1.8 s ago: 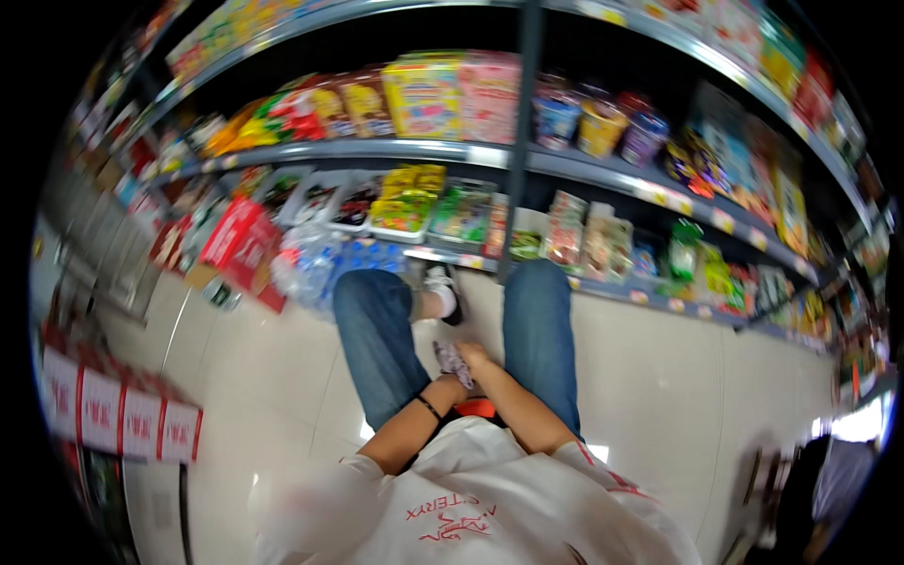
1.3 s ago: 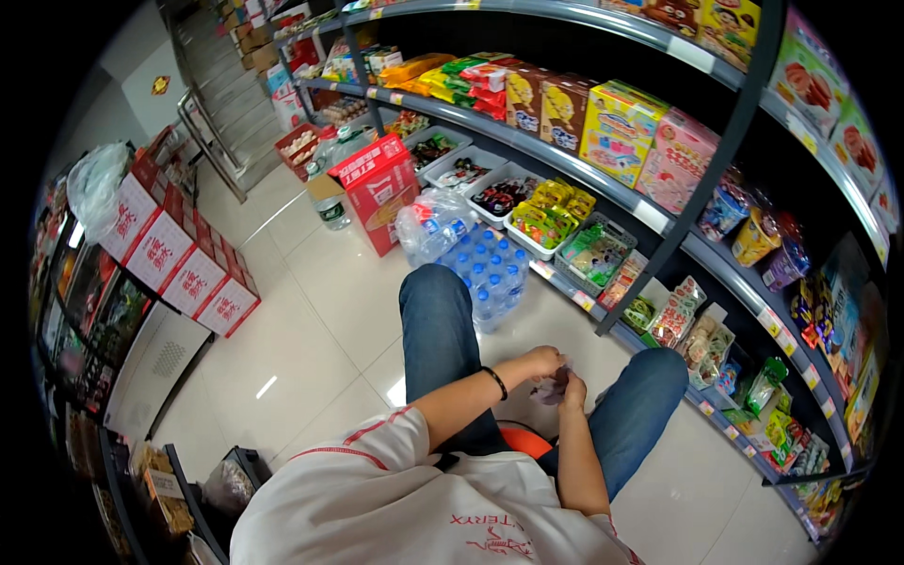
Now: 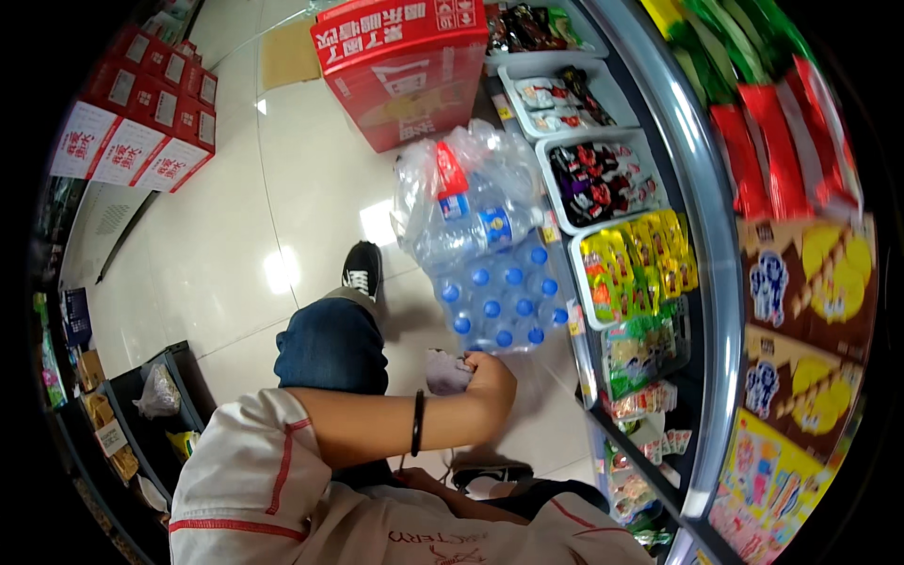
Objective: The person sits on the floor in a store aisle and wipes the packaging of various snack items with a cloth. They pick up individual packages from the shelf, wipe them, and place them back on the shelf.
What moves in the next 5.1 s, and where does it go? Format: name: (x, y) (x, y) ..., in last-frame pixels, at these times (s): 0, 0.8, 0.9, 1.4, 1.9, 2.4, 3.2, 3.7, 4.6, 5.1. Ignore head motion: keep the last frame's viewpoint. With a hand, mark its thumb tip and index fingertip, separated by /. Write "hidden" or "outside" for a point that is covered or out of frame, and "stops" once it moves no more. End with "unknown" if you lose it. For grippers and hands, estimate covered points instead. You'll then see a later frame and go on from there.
light purple cloth: (448, 371) (459, 326) (457, 325) (494, 316) hidden hidden (441, 463) (440, 401) (454, 375) (454, 375)
left hand: (470, 410)/(481, 388) (437, 363)/(442, 363) (437, 360)/(442, 363) (470, 352)/(480, 355) (464, 324)/(479, 317) (504, 382)/(524, 366) (422, 475)/(474, 437) (503, 345)/(560, 311) (802, 119)/(783, 148) (818, 141)/(769, 164)
right hand: (391, 485)/(388, 476) (339, 369)/(347, 363) (338, 366)/(346, 361) (338, 351)/(341, 351) (329, 329)/(336, 334) (323, 333)/(338, 326) (457, 504)/(459, 441) (466, 423)/(474, 377) (475, 390)/(492, 359) (475, 390)/(493, 359)

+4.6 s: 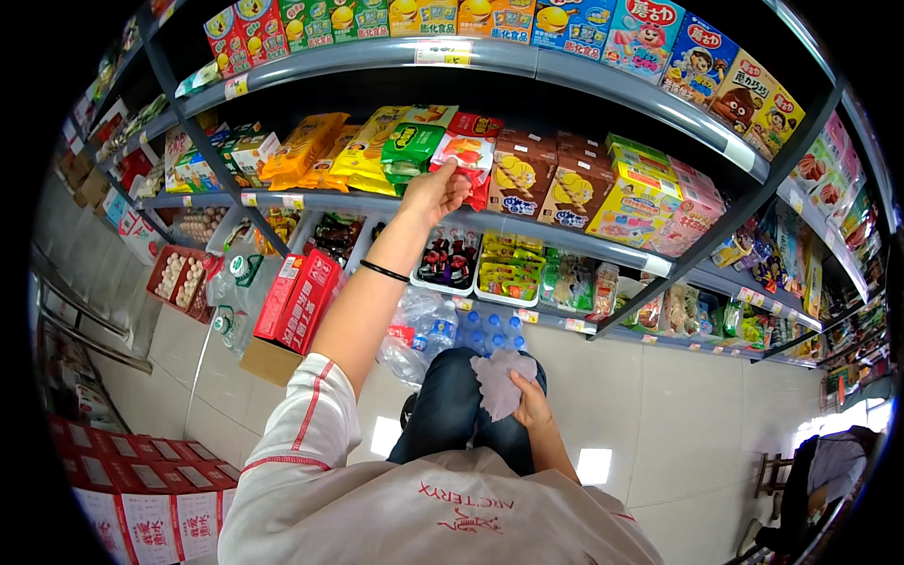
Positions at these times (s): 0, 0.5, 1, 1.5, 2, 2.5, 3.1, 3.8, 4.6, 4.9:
light purple cloth: (501, 381) (502, 382) (502, 380) (500, 379) (523, 375) (554, 286) (511, 294) (581, 307) (565, 335) (550, 335)
red and white strawberry cake pack: (468, 144) (469, 146) (469, 143) (468, 130) (457, 199) (477, 338) (452, 349) (459, 338) (473, 348) (492, 337)
left hand: (453, 158)/(462, 175) (464, 154)/(468, 182) (464, 148)/(462, 164) (465, 133)/(462, 143) (413, 225)/(426, 212) (455, 358)/(456, 316) (444, 370)/(440, 314) (440, 381)/(427, 324) (435, 372)/(441, 339) (464, 382)/(455, 327)
right hand: (513, 373)/(504, 360) (514, 373)/(505, 359) (513, 372)/(505, 357) (514, 370)/(503, 357) (536, 364)/(526, 351) (534, 315)/(544, 265) (464, 343)/(467, 284) (572, 306)/(578, 277) (587, 326)/(575, 310) (576, 333)/(552, 310)

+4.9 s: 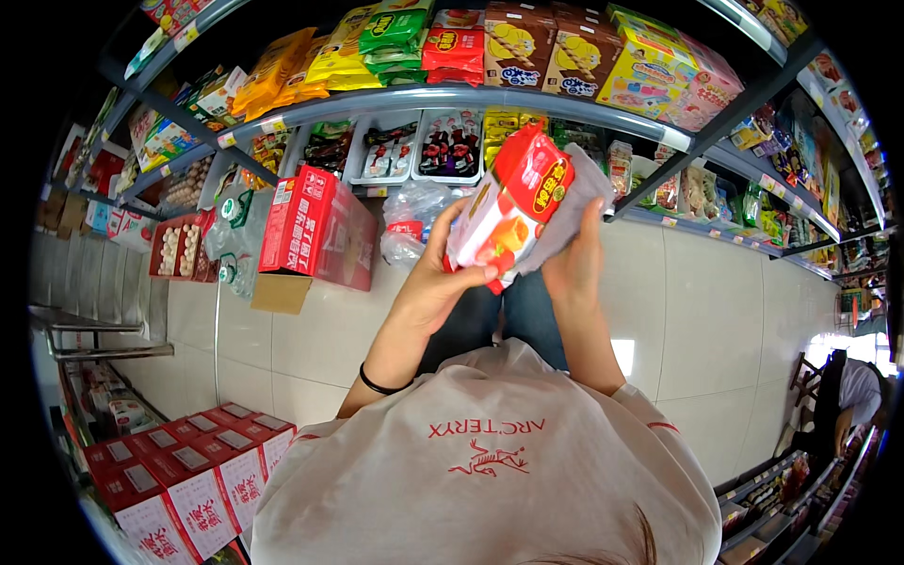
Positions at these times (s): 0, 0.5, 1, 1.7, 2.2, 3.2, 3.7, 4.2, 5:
light purple cloth: (572, 205) (520, 215) (530, 217) (545, 218) (549, 183) (527, 284) (517, 281) stops
red and white strawberry cake pack: (510, 206) (448, 188) (420, 195) (417, 197) (506, 265) (412, 136) outside (456, 11) (455, 17)
left hand: (486, 262)/(466, 204) (451, 215)/(454, 195) (409, 199)/(449, 185) (413, 218)/(428, 200) (498, 310)/(505, 264) (401, 167)/(390, 134) outside/(420, 4) (431, 7)/(419, 21) (433, 23)/(434, 15)
right hand: (602, 200)/(570, 178) (516, 235)/(511, 205) (506, 248)/(498, 215) (549, 228)/(538, 201) (573, 206)/(544, 197) (538, 253)/(521, 254) (534, 253)/(518, 252) (529, 256)/(514, 253) (526, 257)/(511, 254)

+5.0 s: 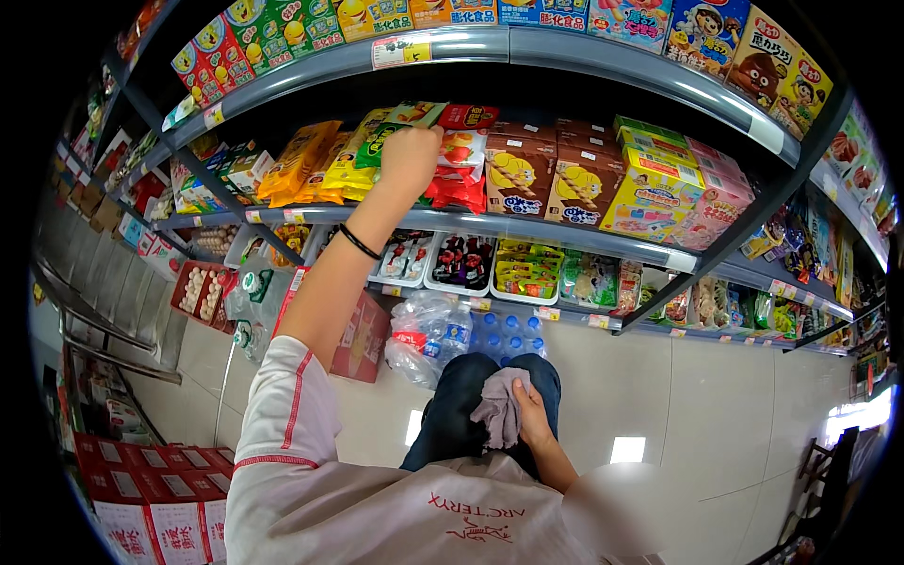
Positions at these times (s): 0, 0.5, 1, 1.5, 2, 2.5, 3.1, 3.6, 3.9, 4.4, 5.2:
light purple cloth: (500, 405) (500, 406) (503, 406) (503, 406) (500, 410) (518, 387) (455, 365) (500, 338) (464, 384) (534, 397) (479, 341)
green pineapple cake pack: (388, 134) (388, 134) (388, 134) (402, 135) (366, 163) (362, 256) (482, 307) (476, 400) (442, 314) (420, 321) (440, 376)
left hand: (439, 143)/(441, 132) (437, 196)/(439, 137) (420, 139)/(399, 114) (389, 141)/(371, 154) (336, 158)/(346, 168) (367, 294)/(375, 269) (455, 399)/(462, 341) (471, 430)/(477, 366) (415, 382)/(440, 348) (430, 373)/(428, 320) (459, 433)/(451, 357)
right hand: (517, 382)/(504, 377) (517, 381)/(504, 378) (522, 381)/(508, 376) (522, 381)/(507, 377) (522, 383)/(505, 379) (545, 378)/(526, 359) (427, 408)/(414, 360) (467, 379)/(456, 335) (450, 434)/(433, 403) (581, 374)/(549, 362) (464, 375)/(481, 317)

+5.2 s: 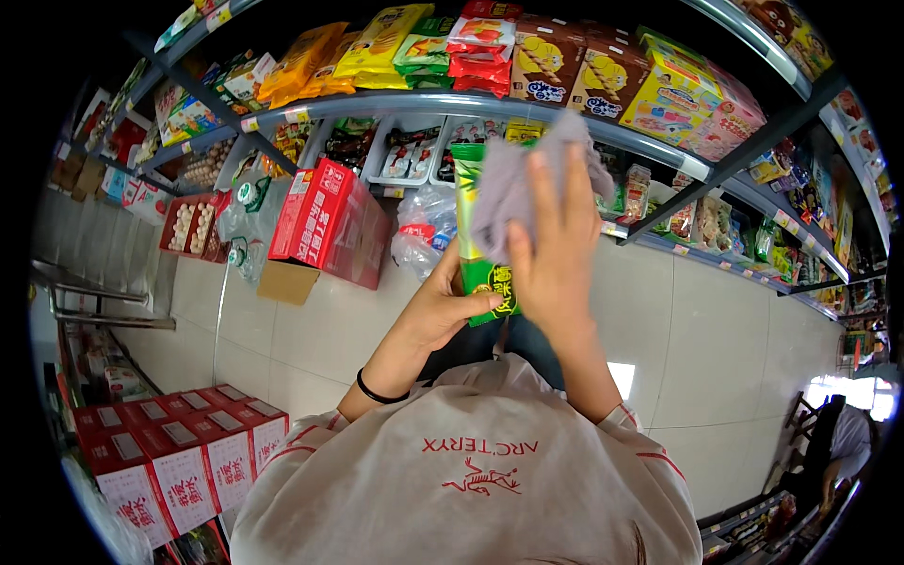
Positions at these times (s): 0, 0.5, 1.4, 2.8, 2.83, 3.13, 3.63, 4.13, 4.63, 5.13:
light purple cloth: (537, 184) (505, 246) (554, 272) (554, 192) (556, 188) (549, 192) (514, 181) (506, 257) (486, 239) (474, 233)
green pineapple cake pack: (483, 233) (448, 191) (392, 195) (506, 250) (508, 253) (495, 243) (452, 229) (403, 203) (448, 207) (408, 175)
left hand: (501, 300)/(487, 223) (454, 241)/(440, 199) (367, 221)/(406, 197) (508, 286)/(493, 208) (507, 291)/(499, 214) (491, 255)/(487, 205) (417, 230)/(467, 205) (358, 188)/(427, 152) (462, 238)/(421, 175) (412, 173)/(392, 146)
right hand: (517, 222)/(540, 158) (520, 258)/(518, 222) (599, 268)/(567, 239) (542, 198)/(532, 174) (545, 193)/(530, 170) (556, 209)/(546, 178) (511, 206)/(516, 161) (518, 257)/(515, 225) (498, 249)/(504, 197) (493, 261)/(478, 223)

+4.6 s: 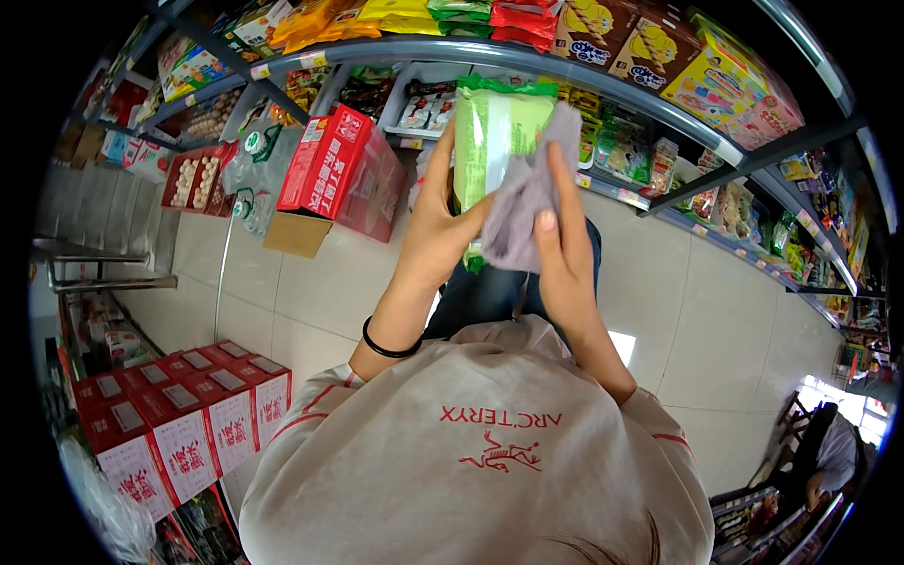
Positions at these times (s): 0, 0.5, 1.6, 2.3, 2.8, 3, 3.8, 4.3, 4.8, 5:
light purple cloth: (533, 198) (519, 190) (579, 192) (614, 211) (572, 270) (596, 280) (608, 294) (570, 266) (559, 260) (557, 260)
green pineapple cake pack: (497, 158) (453, 120) (462, 148) (523, 261) (449, 191) (476, 199) (531, 184) stops
left hand: (505, 195)/(458, 123) (453, 118)/(426, 90) (415, 143)/(456, 133) (472, 265)/(508, 254) (412, 199)/(449, 188) (460, 203)/(468, 205) (520, 209)/(525, 186) (453, 46)/(447, 43) (454, 18)/(458, 27) (448, 10)/(448, 17)
right hand: (547, 209)/(554, 154) (538, 222)/(525, 179) (601, 192)/(613, 152) (617, 227)/(625, 196) (595, 272)/(582, 245) (617, 285)/(604, 255) (628, 301)/(619, 268) (590, 265)/(576, 237) (583, 255)/(566, 230) (581, 252)/(560, 229)

